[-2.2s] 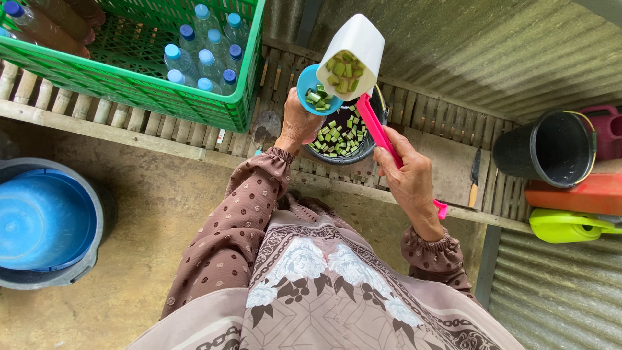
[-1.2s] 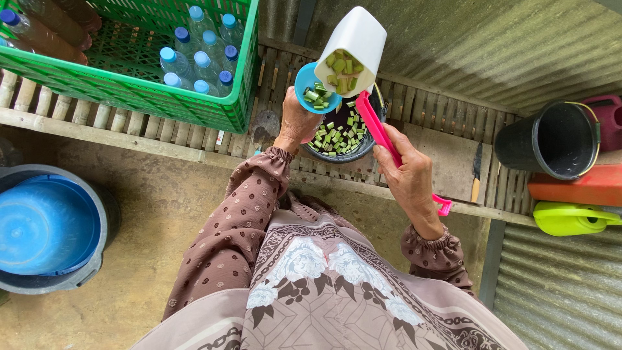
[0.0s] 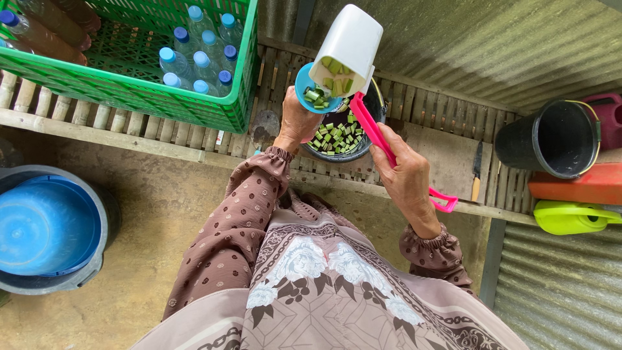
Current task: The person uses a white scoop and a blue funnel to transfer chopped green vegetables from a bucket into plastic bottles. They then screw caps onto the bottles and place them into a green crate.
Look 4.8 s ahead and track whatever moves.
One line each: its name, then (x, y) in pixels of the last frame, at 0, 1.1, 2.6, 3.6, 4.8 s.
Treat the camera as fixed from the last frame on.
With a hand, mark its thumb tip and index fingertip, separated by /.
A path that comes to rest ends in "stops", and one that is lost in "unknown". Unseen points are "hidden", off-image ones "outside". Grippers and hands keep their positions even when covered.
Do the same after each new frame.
white scoop with pink handle: (348, 53) (355, 50) (354, 99) (344, 58) (346, 57)
left hand: (330, 102)/(322, 95) (328, 101)/(324, 97) (323, 101)/(310, 88) (332, 100)/(324, 97) (333, 100)/(326, 98)
right hand: (372, 147)/(381, 123) (375, 147)/(383, 121) (372, 140)/(369, 133) (374, 149)/(380, 123) (379, 147)/(382, 123)

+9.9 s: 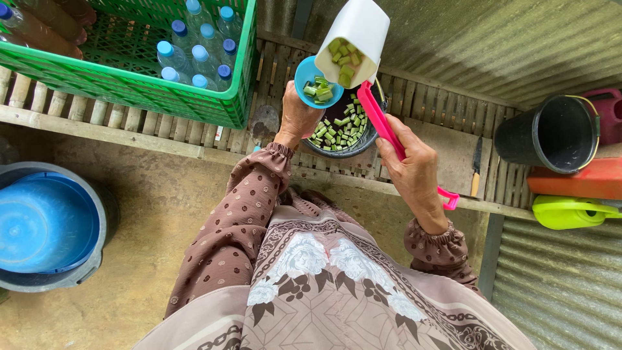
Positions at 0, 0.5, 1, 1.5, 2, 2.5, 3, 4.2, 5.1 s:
white scoop with pink handle: (355, 45) (353, 48) (352, 46) (355, 47) (348, 52) (352, 93) (348, 100) (348, 54) (351, 54)
blue funnel: (318, 83) (318, 83) (317, 84) (317, 84) (316, 87) (301, 88) (296, 88) (318, 87) (320, 90)
left hand: (329, 94)/(325, 90) (329, 97)/(323, 90) (329, 97)/(323, 90) (327, 97)/(324, 89) (330, 99)/(321, 89) (322, 101)/(315, 90) (317, 100)/(310, 90) (329, 99)/(321, 95) (334, 102)/(325, 97)
right hand: (379, 141)/(387, 115) (378, 142)/(386, 117) (376, 142)/(386, 116) (379, 141)/(387, 115) (374, 145)/(382, 119) (364, 135)/(362, 127) (360, 137)/(359, 128) (380, 148)/(384, 121) (380, 149)/(385, 121)

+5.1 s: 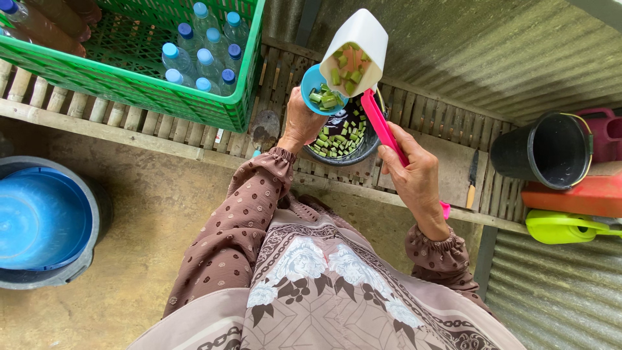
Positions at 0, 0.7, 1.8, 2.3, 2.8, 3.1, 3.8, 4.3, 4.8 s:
blue funnel: (324, 91) (323, 93) (320, 91) (314, 90) (302, 88) (303, 91) stops
left hand: (337, 104)/(328, 98) (336, 101)/(330, 97) (332, 103)/(328, 95) (329, 100)/(318, 88) (323, 100)/(319, 91) stops

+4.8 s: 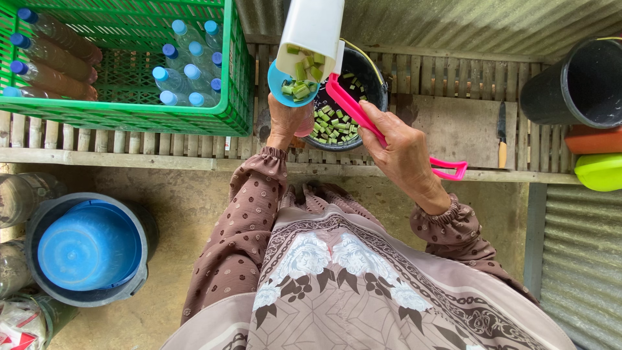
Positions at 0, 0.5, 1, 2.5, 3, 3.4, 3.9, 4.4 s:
white scoop with pink handle: (312, 37) (311, 39) (309, 38) (345, 88) (341, 44) (319, 44) stops
right hand: (360, 129)/(364, 99) (359, 129)/(363, 100) (359, 130)/(362, 100) (362, 124)/(363, 113) (388, 129)/(386, 105) (366, 136)/(368, 107) stops

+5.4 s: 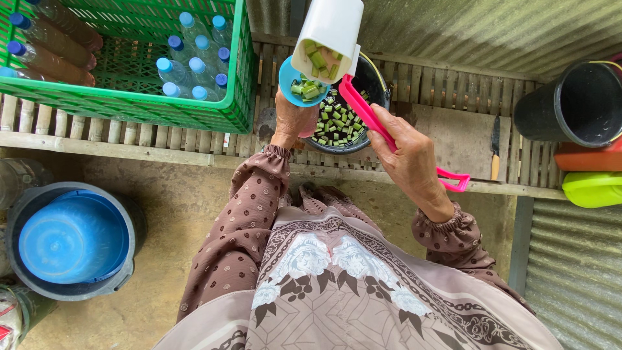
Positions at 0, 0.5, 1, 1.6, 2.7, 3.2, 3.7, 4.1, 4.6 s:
white scoop with pink handle: (329, 40) (333, 39) (328, 40) (331, 40) (325, 41) (366, 37) (341, 87) (350, 81) (344, 42)
right hand: (369, 132)/(374, 105) (370, 132)/(375, 106) (368, 132)/(374, 105) (371, 132)/(376, 105) (367, 134)/(371, 107) (390, 119)/(390, 97) (354, 120)/(356, 120) (373, 120)/(371, 111) (389, 130)/(389, 104)

